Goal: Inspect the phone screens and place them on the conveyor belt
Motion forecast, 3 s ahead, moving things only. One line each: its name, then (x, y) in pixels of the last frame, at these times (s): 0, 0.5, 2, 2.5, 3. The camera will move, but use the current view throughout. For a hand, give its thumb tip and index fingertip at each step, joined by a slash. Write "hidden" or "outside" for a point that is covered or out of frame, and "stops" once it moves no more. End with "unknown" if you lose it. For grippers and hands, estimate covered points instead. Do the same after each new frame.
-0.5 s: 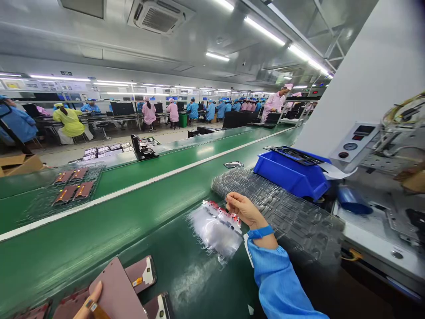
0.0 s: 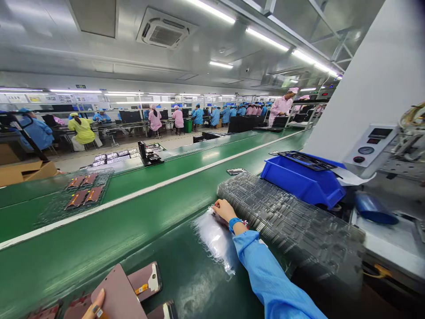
right hand: (211, 203)/(213, 201) (201, 232)/(198, 236) unknown

